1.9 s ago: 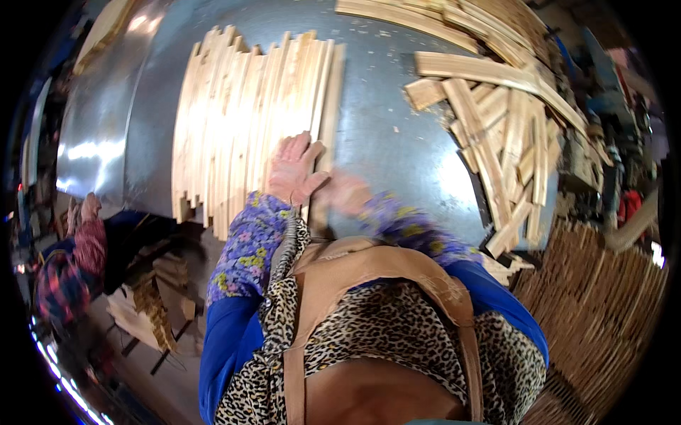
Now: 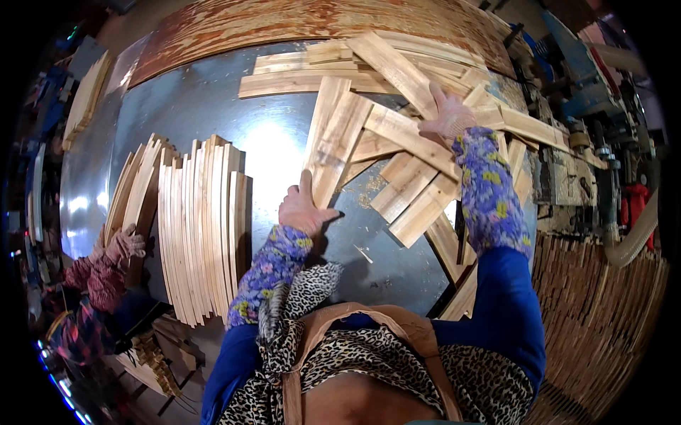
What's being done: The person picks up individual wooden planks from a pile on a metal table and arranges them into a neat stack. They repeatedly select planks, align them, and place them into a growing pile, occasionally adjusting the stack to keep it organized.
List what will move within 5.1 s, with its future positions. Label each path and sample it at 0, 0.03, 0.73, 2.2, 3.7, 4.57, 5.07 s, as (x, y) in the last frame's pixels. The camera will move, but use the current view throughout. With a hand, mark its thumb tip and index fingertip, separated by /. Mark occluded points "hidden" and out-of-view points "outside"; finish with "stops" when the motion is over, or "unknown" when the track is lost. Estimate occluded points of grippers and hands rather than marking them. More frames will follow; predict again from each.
bundle of pale wooden planks: (202, 228) (202, 228) (202, 228) (202, 228) (202, 228) (258, 234) (259, 221)
pale wooden plank: (322, 127) (316, 129) (314, 210) (314, 210) hidden hidden hidden
wooden plank with dark grain: (340, 147) (337, 150) (321, 203) (452, 346) hidden hidden hidden
pale wooden plank: (396, 70) (398, 80) (467, 150) (467, 150) hidden hidden hidden
left hand: (337, 217)/(302, 174) (332, 217)/(296, 180) (250, 280)/(226, 259) (238, 234)/(234, 205) (231, 243)/(216, 232) (211, 252)/(211, 241) (220, 255)/(208, 243)
right hand: (424, 128)/(434, 88) (418, 130)/(428, 90) (325, 248)/(340, 221) (422, 340)/(428, 341) (325, 217)/(337, 208) (303, 201)/(311, 189) (317, 191)/(324, 183)

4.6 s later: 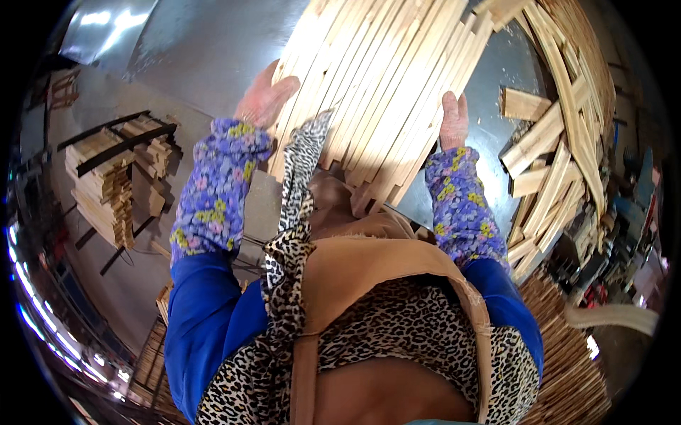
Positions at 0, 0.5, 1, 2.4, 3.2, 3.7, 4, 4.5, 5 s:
bundle of pale wooden planks: (378, 90) (392, 70) (403, 81) (372, 99) (375, 68) outside outside (295, 71) (209, 16)
golden brown knotty plank: hidden hidden hidden hidden (192, 27) (192, 27) (192, 27) (192, 27) outside
left hand: (299, 78)/(293, 63) (307, 88)/(289, 64) outside outside (308, 45)/(318, 33) outside outside (228, 60)/(208, 40) (165, 35)/(162, 22)
right hand: (448, 93)/(449, 84) (458, 91)/(455, 86) (455, 104)/(455, 98) (444, 99)/(448, 84) (451, 72)/(443, 65) (508, 53)/(503, 15) (441, 36)/(464, 19) (377, 108)/(377, 97) (258, 41)/(287, 25)

